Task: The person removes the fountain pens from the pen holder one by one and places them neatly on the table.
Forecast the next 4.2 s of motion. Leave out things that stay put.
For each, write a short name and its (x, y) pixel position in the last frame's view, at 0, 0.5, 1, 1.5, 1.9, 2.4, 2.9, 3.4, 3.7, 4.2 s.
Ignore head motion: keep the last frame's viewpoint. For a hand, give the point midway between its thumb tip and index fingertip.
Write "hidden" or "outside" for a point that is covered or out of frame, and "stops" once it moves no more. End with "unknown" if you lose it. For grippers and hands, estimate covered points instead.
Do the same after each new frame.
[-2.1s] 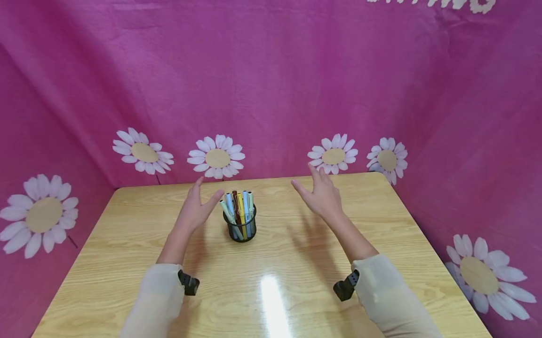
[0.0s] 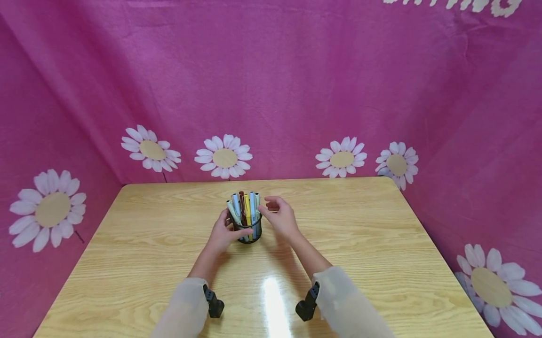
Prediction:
pale green fountain pen: (257, 211) (257, 211) (257, 211) (255, 211) (255, 211) (256, 210) (258, 203) (260, 197) (265, 194) (271, 191)
right hand: (265, 201) (261, 199) (259, 197) (260, 197) (259, 197) (260, 194) (263, 186) (268, 178) (273, 175) (281, 171)

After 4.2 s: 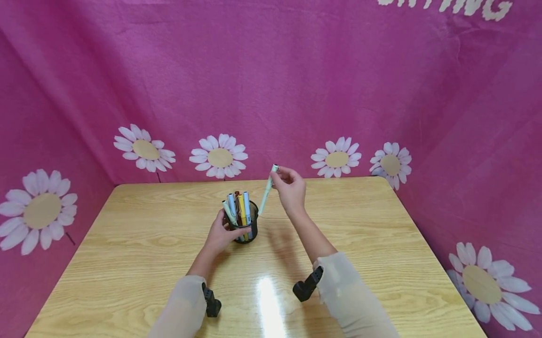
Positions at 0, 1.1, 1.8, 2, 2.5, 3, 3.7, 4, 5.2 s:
pale green fountain pen: (267, 191) (283, 206) (283, 218) (282, 220) (281, 225) (281, 228) (283, 233) (285, 236) (286, 237)
right hand: (277, 171) (288, 185) (288, 195) (287, 197) (285, 202) (285, 206) (287, 213) (288, 214) (288, 217)

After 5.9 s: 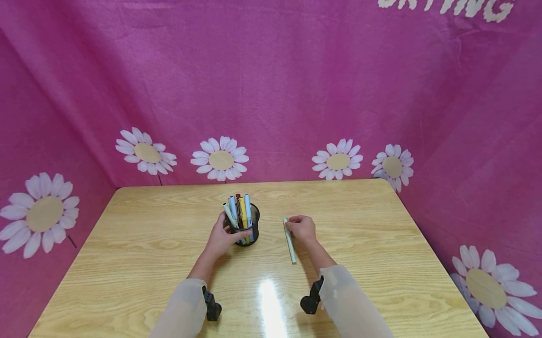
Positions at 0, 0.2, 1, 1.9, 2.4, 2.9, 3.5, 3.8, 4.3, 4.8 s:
right hand: (290, 220) (291, 220) (290, 214) (272, 203) (260, 200) (252, 198) (247, 199) stops

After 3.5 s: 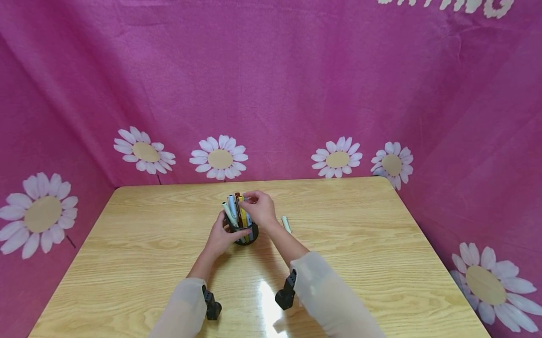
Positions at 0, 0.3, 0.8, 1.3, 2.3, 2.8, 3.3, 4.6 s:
yellow fountain pen: (244, 218) (244, 218) (244, 218) (244, 218) (244, 218) (241, 207) (240, 208) (249, 206)
right hand: (246, 198) (244, 198) (245, 198) (244, 198) (244, 200) (243, 202) (242, 204) (255, 182)

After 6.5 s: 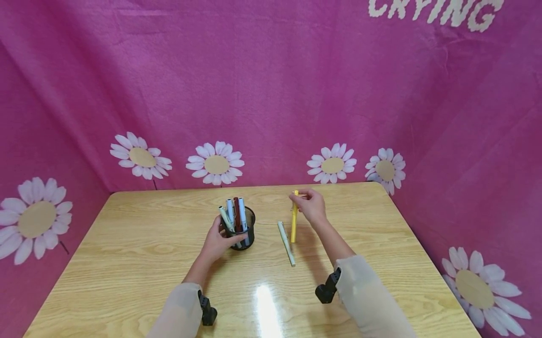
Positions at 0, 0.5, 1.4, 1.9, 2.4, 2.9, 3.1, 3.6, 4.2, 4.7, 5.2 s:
yellow fountain pen: (294, 217) (302, 225) (300, 234) (298, 236) stops
right hand: (295, 193) (301, 200) (299, 210) (298, 214) (293, 218) (292, 220) (292, 221) (292, 221) (292, 220) (287, 210) (275, 203)

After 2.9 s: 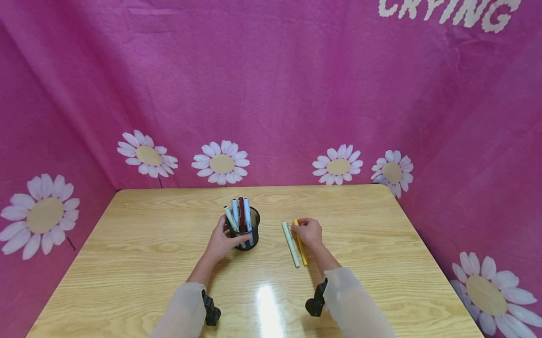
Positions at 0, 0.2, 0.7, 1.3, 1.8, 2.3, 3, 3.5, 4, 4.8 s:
right hand: (297, 221) (297, 222) (296, 222) (297, 221) (292, 211) (280, 204) (261, 204) (248, 205) (240, 206) (236, 208)

